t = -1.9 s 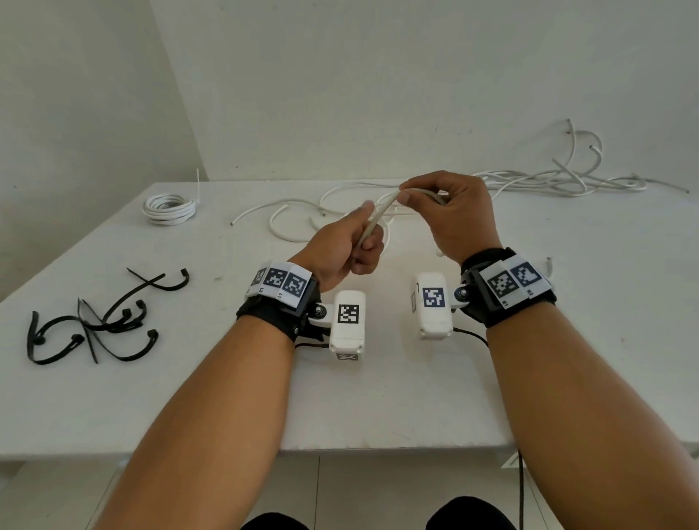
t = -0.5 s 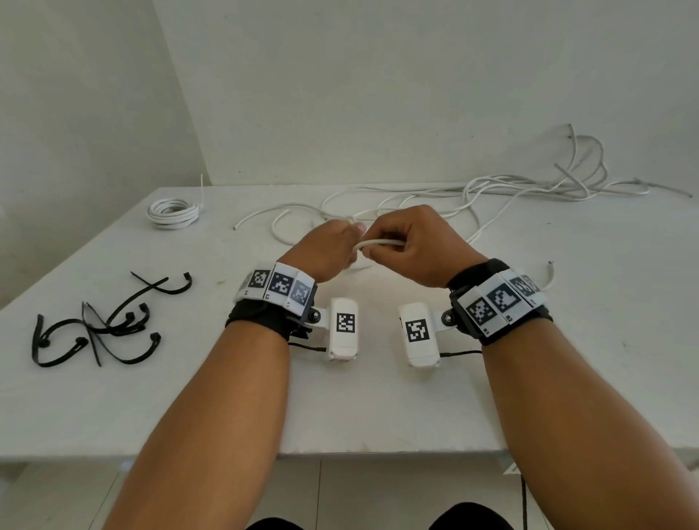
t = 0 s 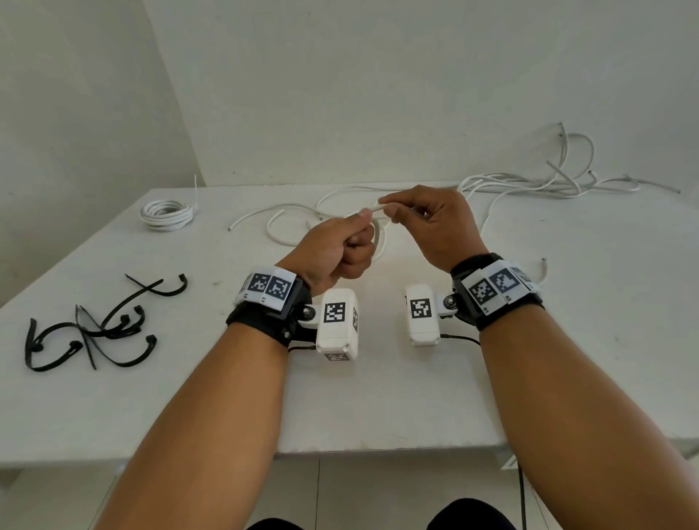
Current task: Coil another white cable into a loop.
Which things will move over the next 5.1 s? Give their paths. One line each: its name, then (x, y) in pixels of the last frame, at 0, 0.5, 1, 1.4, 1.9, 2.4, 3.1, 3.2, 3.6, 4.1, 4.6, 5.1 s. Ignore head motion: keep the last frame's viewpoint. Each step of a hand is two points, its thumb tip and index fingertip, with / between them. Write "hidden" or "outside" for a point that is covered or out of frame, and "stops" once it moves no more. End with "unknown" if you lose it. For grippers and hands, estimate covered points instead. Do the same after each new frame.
off-white cable: (378, 219) (350, 206) (338, 235) (339, 214) (351, 239) (377, 239) (329, 218) (322, 216) (325, 207) (364, 235) (367, 235) (315, 209)
left hand: (366, 209)/(351, 241) (300, 165)/(308, 191) (325, 185)/(331, 211) (354, 200)/(351, 225) (357, 209)/(355, 250) (381, 223)/(351, 243) (307, 172)/(323, 183) (301, 176)/(315, 187) (339, 198)/(344, 221) (364, 215)/(361, 249) (355, 205)/(333, 232) (295, 171)/(311, 185)
right hand: (387, 205)/(381, 201) (377, 223)/(370, 229) (355, 256)/(345, 254) (364, 267)/(346, 268) (361, 254)/(352, 258) (381, 212)/(382, 208) (355, 239)/(362, 253) (351, 245)/(354, 259) (358, 254)/(355, 262) (364, 229)/(374, 224) (389, 204)/(380, 206) (365, 244)/(353, 244)

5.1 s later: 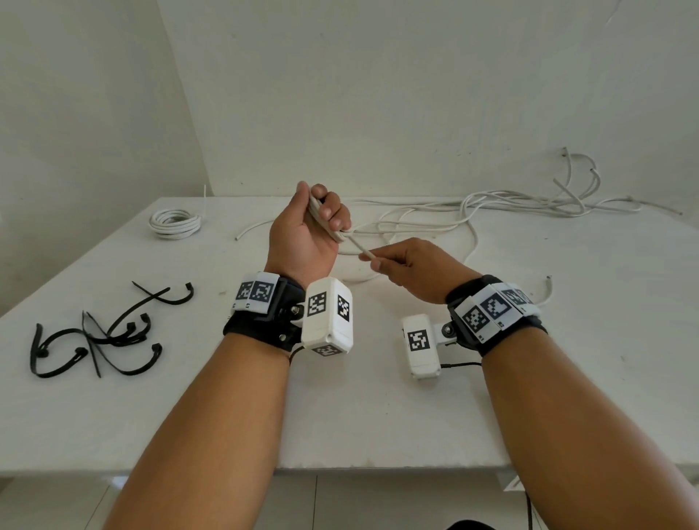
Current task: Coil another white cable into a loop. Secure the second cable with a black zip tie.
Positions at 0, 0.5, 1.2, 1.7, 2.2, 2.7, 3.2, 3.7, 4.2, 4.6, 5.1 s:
off-white cable: (324, 223) (327, 224) (376, 263) (373, 263) (368, 257) (362, 251) (378, 250) (376, 255) (375, 256) (376, 257) (384, 246)
black zip tie: (166, 301) (166, 301) (166, 301) (166, 301) (166, 301) (166, 301) (166, 301) (166, 301) (188, 294) (221, 239) (317, 218)
left hand: (306, 185)/(322, 199) (346, 218)/(348, 236) (384, 237)/(359, 260) (365, 218)/(347, 254) (362, 196)/(356, 247) (343, 217)/(344, 229) (344, 209)/(351, 223) (192, 287)/(192, 281) (183, 299)/(180, 296) (218, 241)/(217, 240) (312, 216)/(321, 216)
right hand: (372, 258)/(360, 257) (369, 268)/(358, 269) (378, 240)/(373, 239) (380, 236)/(363, 213) (379, 234)/(365, 215) (374, 218)/(353, 215) (397, 212)/(377, 216) (395, 217)/(375, 220) (393, 220)/(373, 222) (393, 219)/(372, 222) (406, 209)/(385, 210)

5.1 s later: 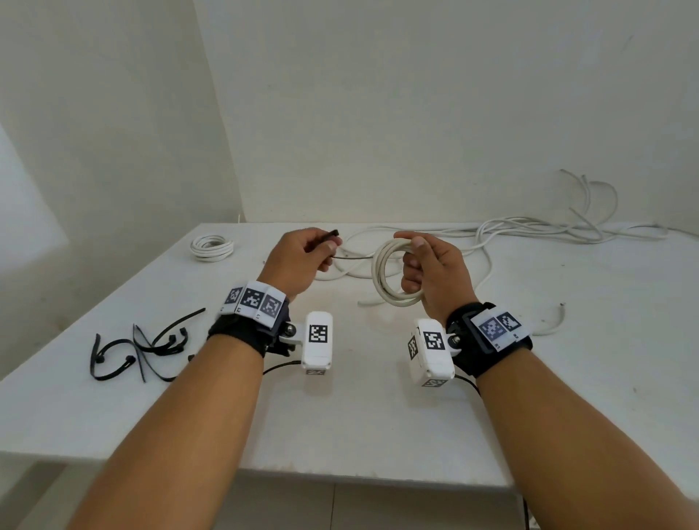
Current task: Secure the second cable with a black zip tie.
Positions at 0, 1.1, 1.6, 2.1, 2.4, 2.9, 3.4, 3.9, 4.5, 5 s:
off-white cable: (395, 272) (377, 293) (367, 299) (370, 311) (375, 317) (373, 306) (364, 307) (363, 309) (365, 309) (390, 311)
black zip tie: (331, 249) (343, 263) (333, 264) (347, 269) (362, 271) (365, 267) (362, 281) (366, 281) (364, 275) (391, 272)
left hand: (330, 244)/(339, 244) (365, 261)/(385, 264) (350, 254)/(365, 270) (358, 267)/(372, 279) (368, 271)/(384, 277) (366, 259)/(371, 268) (361, 259)/(367, 263) (367, 261)/(371, 266) (373, 262)/(381, 270) (389, 265)/(390, 290)
right hand: (415, 238)/(396, 239) (388, 258)/(368, 263) (371, 268)/(358, 251) (358, 278)/(360, 274) (372, 267)/(372, 268) (382, 249)/(380, 256) (377, 272)/(376, 289) (378, 270)/(384, 285) (379, 256)/(379, 277) (417, 240)/(412, 251)

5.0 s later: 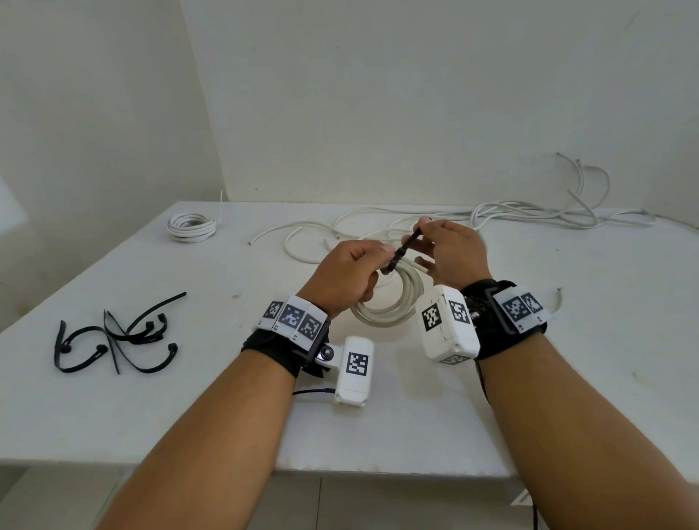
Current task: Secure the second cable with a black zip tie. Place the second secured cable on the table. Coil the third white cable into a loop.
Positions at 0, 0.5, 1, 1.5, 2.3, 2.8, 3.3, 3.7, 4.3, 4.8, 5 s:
off-white cable: (390, 295) (387, 302) (270, 228) (171, 231) (168, 251) hidden hidden hidden (152, 261) stops
black zip tie: (400, 252) (406, 260) (263, 194) (185, 217) (201, 238) hidden hidden hidden (188, 238) stops
white cable: (399, 233) (399, 233) (399, 233) (399, 233) (399, 233) (419, 232) (425, 231) (408, 231) (368, 247) (349, 245) (336, 255)
left hand: (389, 247)/(391, 273) (403, 283)/(401, 271) (273, 208)/(279, 208) (181, 250)/(165, 232) (191, 245)/(179, 247) (249, 233)/(250, 235) (258, 219)/(257, 224) (275, 166)/(275, 175) (325, 195)/(299, 224) (272, 131)/(282, 145) (287, 154)/(303, 181)
right hand: (418, 221)/(413, 232) (417, 227)/(409, 242) (377, 284)/(425, 276) (361, 305)/(427, 269) (361, 309)/(420, 293) (363, 307)/(422, 287) (356, 309)/(411, 289) (364, 304)/(418, 280) (364, 206)/(345, 216) (364, 247)/(355, 270) (352, 256)/(343, 270)

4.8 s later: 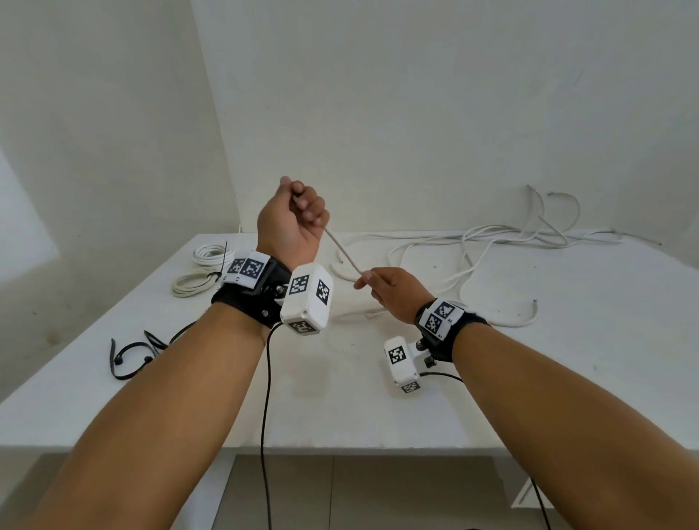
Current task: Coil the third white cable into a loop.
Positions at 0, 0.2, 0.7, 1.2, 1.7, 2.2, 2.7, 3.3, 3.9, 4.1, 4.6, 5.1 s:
white cable: (354, 268) (343, 275) (340, 290) (366, 274) (370, 273) (347, 294) (368, 278) (376, 257) (350, 288) (356, 286) (366, 284) (379, 271)
left hand: (291, 182)/(301, 193) (303, 198)/(316, 219) (343, 244)/(342, 269) (355, 265)/(341, 297) (350, 234)/(350, 261) (347, 238)/(348, 262) (362, 269)/(354, 299) (362, 234)/(355, 269) (350, 227)/(355, 253) (366, 245)/(361, 265) (357, 276)/(349, 299) (368, 257)/(344, 276)
right hand: (365, 269)/(358, 288) (355, 277)/(348, 289) (349, 285)/(348, 300) (368, 270)/(376, 272) (364, 270)/(380, 300) (351, 303)/(366, 320) (373, 279)/(376, 277) (380, 254)/(386, 288) (355, 302)/(355, 310) (358, 306)/(356, 312) (375, 282)/(381, 284) (378, 250)/(377, 258)

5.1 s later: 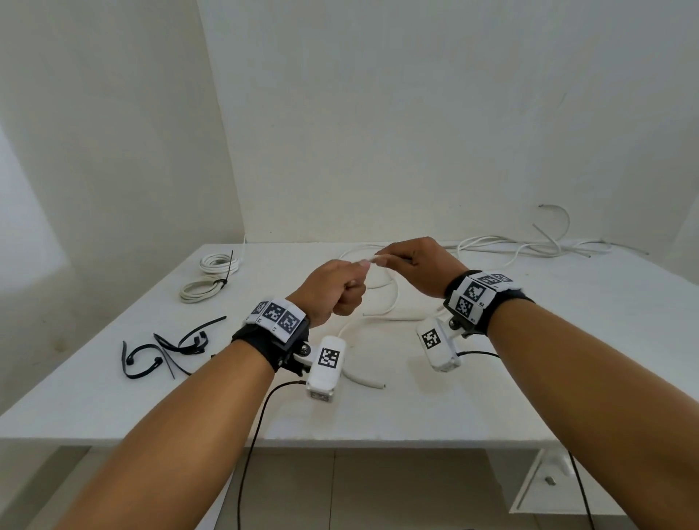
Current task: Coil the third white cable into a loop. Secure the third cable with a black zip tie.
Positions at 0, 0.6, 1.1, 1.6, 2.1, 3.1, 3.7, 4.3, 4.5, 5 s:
white cable: (377, 276) (376, 253) (345, 265) (352, 300) (380, 280) (361, 282) (328, 279) (292, 302) (246, 312) (125, 344)
left hand: (366, 262)/(344, 280) (361, 227)/(350, 261) (356, 250)/(353, 273) (355, 280)/(345, 305) (371, 263)/(350, 287) (360, 233)/(350, 285) (329, 225)/(318, 281) (288, 256)/(276, 289) (237, 274)/(227, 294) (106, 319)/(88, 335)
right hand: (375, 256)/(375, 263) (384, 267)/(379, 282) (349, 313)/(349, 320) (364, 292)/(365, 291) (375, 255)/(375, 258) (374, 273)/(368, 255) (338, 266)/(332, 252) (306, 286)/(291, 273) (254, 298)/(249, 294) (184, 370)/(199, 364)

